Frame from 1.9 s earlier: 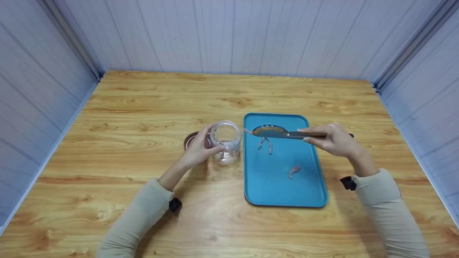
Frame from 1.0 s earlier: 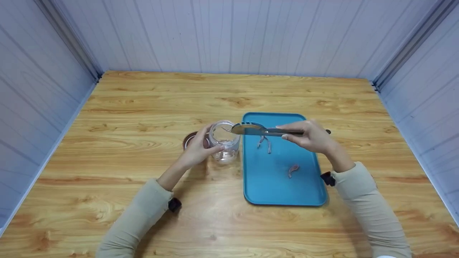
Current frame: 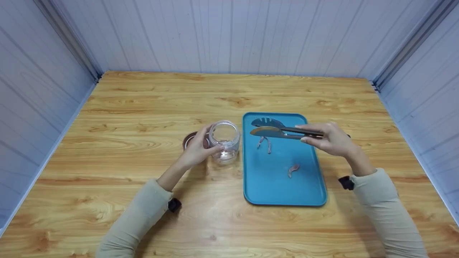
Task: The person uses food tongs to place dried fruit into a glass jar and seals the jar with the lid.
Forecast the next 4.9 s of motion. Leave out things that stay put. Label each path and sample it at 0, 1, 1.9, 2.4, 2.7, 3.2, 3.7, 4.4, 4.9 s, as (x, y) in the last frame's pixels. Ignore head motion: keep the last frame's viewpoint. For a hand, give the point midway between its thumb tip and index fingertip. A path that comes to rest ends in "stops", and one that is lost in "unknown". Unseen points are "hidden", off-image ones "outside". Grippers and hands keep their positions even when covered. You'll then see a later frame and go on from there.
metal food tongs: (290, 133) (326, 152) (331, 164) (331, 166) (330, 167) (328, 167) (327, 163) (321, 152) (312, 144)
pink dried fruit strip: (293, 170) (293, 170) (293, 170) (290, 170) (289, 169) (286, 166) (286, 160) (279, 149) (269, 142)
right hand: (297, 133) (334, 154) (340, 164) (339, 167) (339, 168) (335, 168) (336, 165) (328, 153) (320, 146)

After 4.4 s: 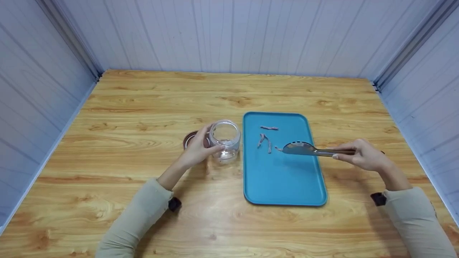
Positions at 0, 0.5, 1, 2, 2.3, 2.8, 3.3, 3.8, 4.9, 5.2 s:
metal food tongs: (321, 152) (313, 144) (303, 135) (273, 130) (269, 130) (285, 125) (297, 126) (303, 132) stops
pink dried fruit strip: (279, 149) (270, 141) (260, 133) (230, 130) hidden hidden hidden hidden hidden hidden
right hand: (329, 153) (320, 146) (312, 137) (282, 130) (278, 131) (292, 126) (304, 129) (307, 134) stops

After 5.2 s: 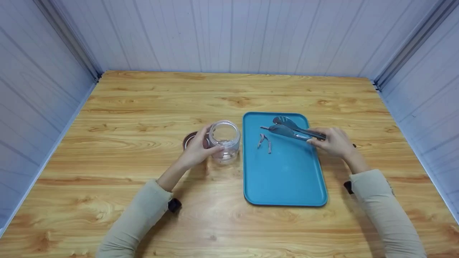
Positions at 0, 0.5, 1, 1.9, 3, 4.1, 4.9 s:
metal food tongs: (302, 134) (301, 135) (301, 136) (302, 136) (306, 129) (279, 129) (269, 131)
pink dried fruit strip: (265, 128) (265, 128) (266, 128) (266, 128) (265, 121) (235, 125) hidden
right hand: (305, 134) (303, 136) (303, 137) (306, 137) (313, 132) (286, 131) (276, 133)

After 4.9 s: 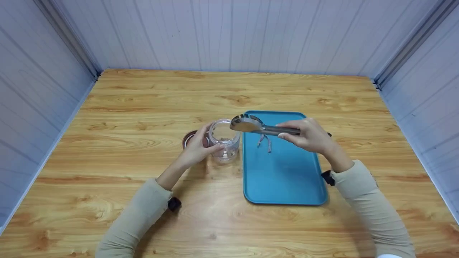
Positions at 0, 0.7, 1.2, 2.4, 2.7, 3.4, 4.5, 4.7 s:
metal food tongs: (269, 130) (294, 132) (302, 141) (299, 151) (299, 151) (301, 151) (307, 138) (306, 135)
pink dried fruit strip: (269, 144) (269, 144) (269, 144) (269, 144) (271, 150) (264, 141) (267, 126) (265, 123)
right hand: (276, 131) (300, 134) (307, 143) (303, 154) (303, 154) (305, 153) (313, 141) (312, 137)

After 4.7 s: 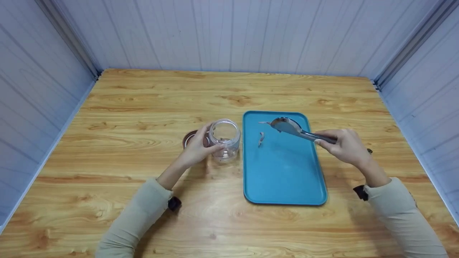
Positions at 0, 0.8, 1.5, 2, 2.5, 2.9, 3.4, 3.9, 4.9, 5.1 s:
metal food tongs: (306, 135) (291, 127) (271, 130) (271, 131) (286, 127) (292, 132) (293, 138) (290, 140) (287, 143) (287, 144)
pink dried fruit strip: (265, 123) (248, 118) (227, 124) hidden hidden hidden hidden hidden hidden hidden
right hand: (312, 137) (299, 130) (279, 131) (278, 131) (293, 130) (299, 135) (299, 140) (295, 143) (291, 145) (291, 145)

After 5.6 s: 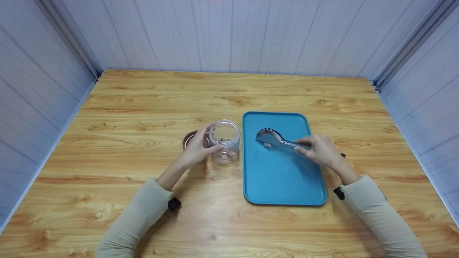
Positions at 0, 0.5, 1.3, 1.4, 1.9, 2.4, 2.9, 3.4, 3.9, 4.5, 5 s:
metal food tongs: (288, 144) (293, 134) (287, 124) (284, 125) (268, 125) (259, 129) (265, 127) (283, 122) (299, 124) (317, 128) (330, 134)
pink dried fruit strip: (268, 145) (271, 133) (261, 124) (258, 124) (242, 126) (232, 131) hidden hidden hidden hidden hidden
right hand: (292, 145) (299, 136) (293, 126) (290, 126) (274, 127) (263, 131) (271, 129) (288, 124) (303, 128) (318, 133) (332, 138)

